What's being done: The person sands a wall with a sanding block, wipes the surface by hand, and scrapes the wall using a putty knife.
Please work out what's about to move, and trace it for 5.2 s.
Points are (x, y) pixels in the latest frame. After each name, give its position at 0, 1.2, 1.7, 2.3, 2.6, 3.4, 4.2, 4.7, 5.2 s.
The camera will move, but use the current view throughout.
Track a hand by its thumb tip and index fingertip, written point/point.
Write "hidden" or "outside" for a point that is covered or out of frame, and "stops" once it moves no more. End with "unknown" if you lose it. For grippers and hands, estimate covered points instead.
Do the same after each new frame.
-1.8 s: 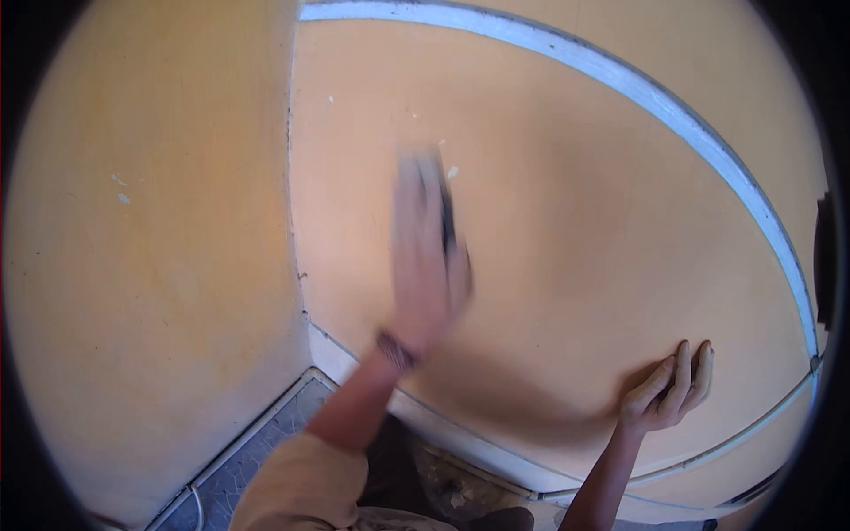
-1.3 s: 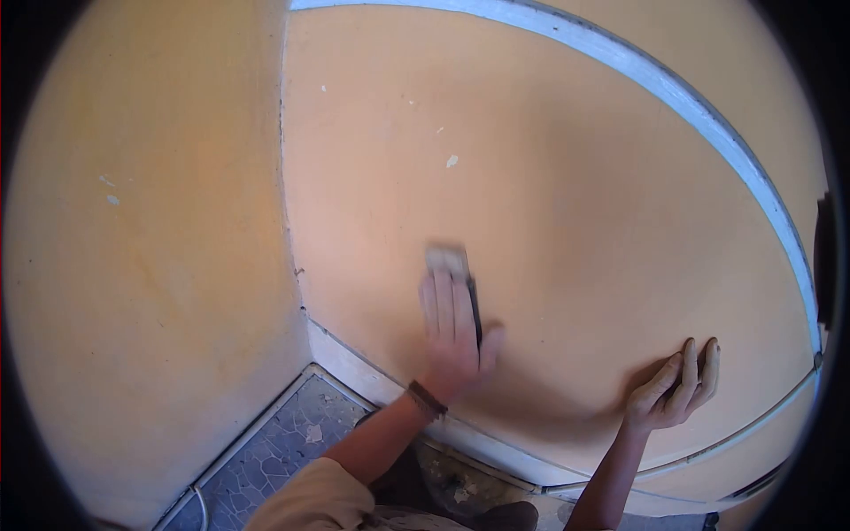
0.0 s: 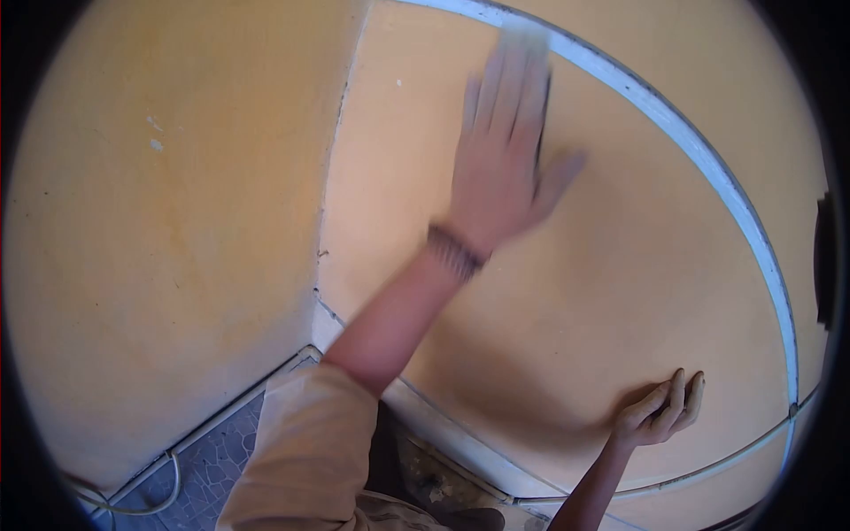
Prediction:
wooden sanding block wrapped in dark sandpaper: (523, 77) (411, 291) (384, 200) (386, 16) (346, 185) (379, 64) (355, 164) (361, 138) (375, 77)
left hand: (574, 175)/(533, 80) (423, 315)/(420, 276) (392, 229)/(388, 184) (390, 55)/(401, 10) (354, 205)/(352, 170) (381, 97)/(383, 52) (365, 197)/(362, 162) (372, 172)/(368, 130) (384, 127)/(384, 88)
right hand: (675, 389)/(685, 372) (672, 392)/(686, 374) (672, 394)/(689, 376) (671, 391)/(689, 376) (669, 392)/(687, 379) (670, 378)/(681, 371) (657, 381)/(671, 373) (658, 380)/(672, 375) (669, 391)/(689, 378)

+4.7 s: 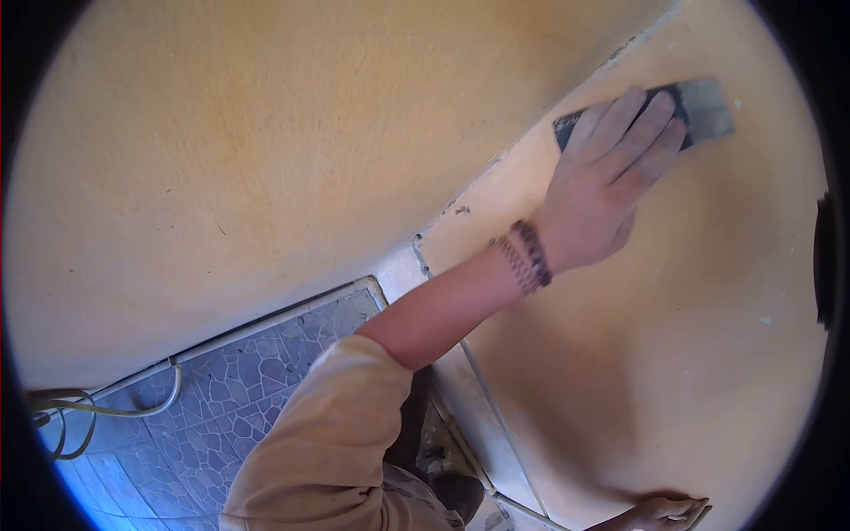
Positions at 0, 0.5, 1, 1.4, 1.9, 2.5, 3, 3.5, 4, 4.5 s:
wooden sanding block wrapped in dark sandpaper: (645, 122) (704, 63) (639, 124) (682, 114) (696, 120) (628, 301) (549, 483) outside (564, 503) (516, 430)
left hand: (628, 175)/(675, 129) (679, 132)/(719, 94) (624, 184)/(664, 140) (662, 170)/(709, 132) (676, 179)/(722, 141) (621, 335)/(649, 284) (557, 495)/(567, 451) outside/(591, 526) (565, 504)/(582, 485) (502, 455)/(527, 406)
right hand: (698, 504)/(703, 499) (691, 508)/(706, 503) (691, 508)/(705, 502) (690, 508)/(704, 502) (690, 507)/(704, 501) (696, 503)/(708, 499) (689, 513)/(698, 506) (689, 514)/(694, 508) (688, 504)/(695, 499) (521, 437)/(574, 405)

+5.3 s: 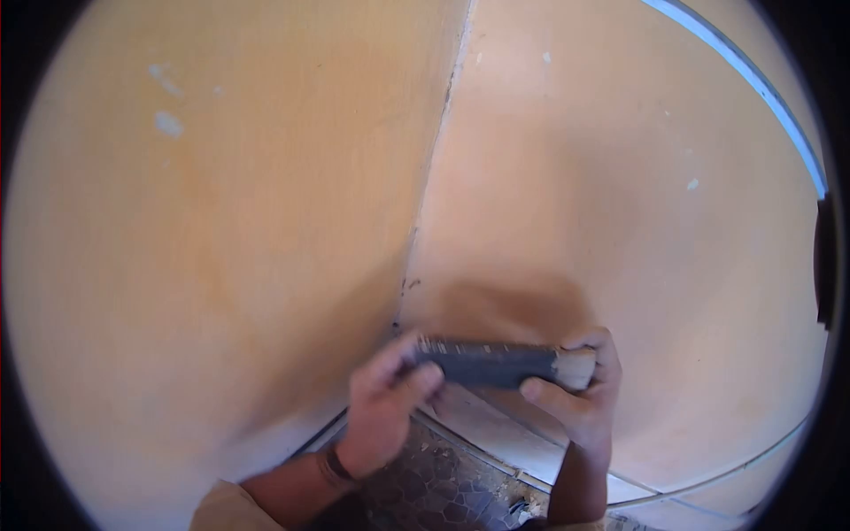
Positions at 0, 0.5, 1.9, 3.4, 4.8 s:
wooden sanding block wrapped in dark sandpaper: (502, 365) (572, 327) hidden (470, 170) (436, 236)
left hand: (434, 370)/(434, 336) (581, 325)/(544, 254) (521, 30)/outside (472, 195)/(473, 137) (439, 276)/(435, 235)
right hand: (524, 386)/(567, 336) (554, 377)/(585, 347) (640, 394)/(639, 387) (642, 400)/(642, 398) (628, 403)/(632, 390)

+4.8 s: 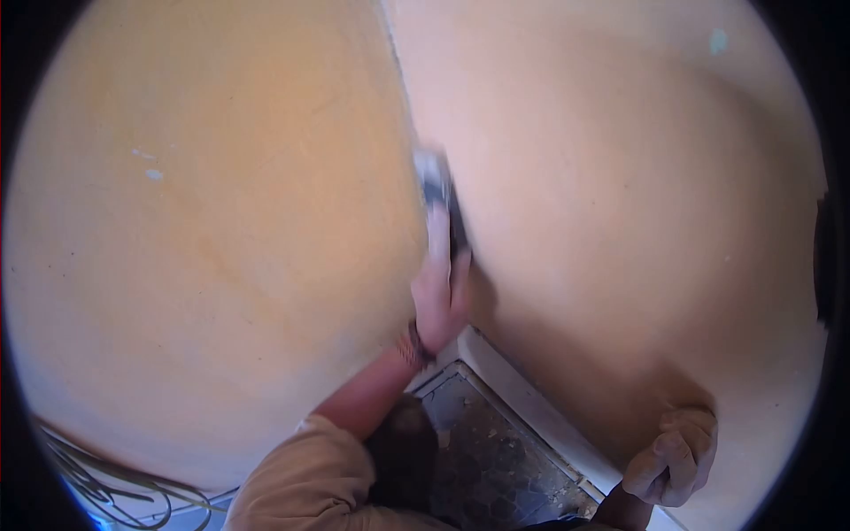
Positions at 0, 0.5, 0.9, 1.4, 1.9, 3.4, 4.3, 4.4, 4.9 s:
wooden sanding block wrapped in dark sandpaper: (444, 206) (431, 144) (432, 127) (428, 109) hidden hidden (616, 181) (708, 61) (712, 69)
left hand: (457, 250)/(438, 205) (436, 187)/(408, 144) (444, 146)/(404, 99) (455, 131)/(405, 80) outside (525, 142)/(485, 32) (497, 138)/(488, 49) unknown
right hand: (664, 448)/(668, 434) (665, 433)/(669, 417) (697, 470)/(699, 469) (711, 471)/(712, 465) (720, 445)/(727, 434) unknown

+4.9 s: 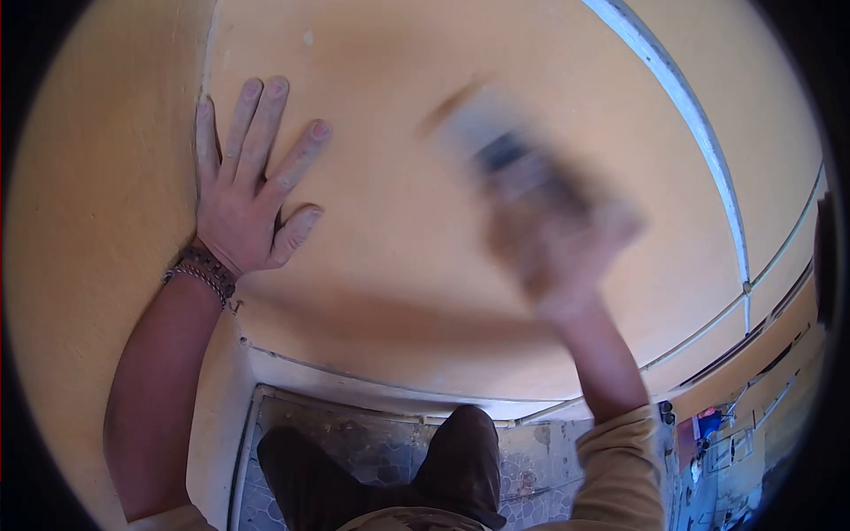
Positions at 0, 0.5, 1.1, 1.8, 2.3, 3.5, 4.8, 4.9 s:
wooden sanding block wrapped in dark sandpaper: (511, 159) (487, 178) (572, 53) outside outside outside outside outside
right hand: (465, 247)/(466, 215) (458, 251)/(456, 231) (481, 119)/(500, 75) outside outside outside (459, 4)/outside (460, 8)/outside

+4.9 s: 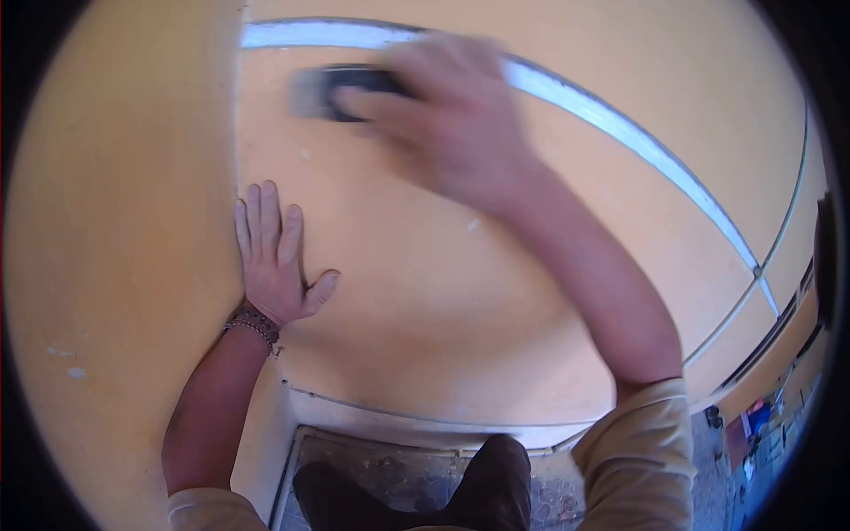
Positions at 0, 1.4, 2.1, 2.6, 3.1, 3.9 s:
wooden sanding block wrapped in dark sandpaper: (361, 93) (674, 236) (731, 287) (680, 233) (604, 228) (744, 283)
right hand: (393, 122)/(373, 104) (660, 252)/(672, 244) (729, 282)/(730, 285) (670, 252)/(677, 247) (605, 249)/(616, 229) (738, 281)/(736, 285)

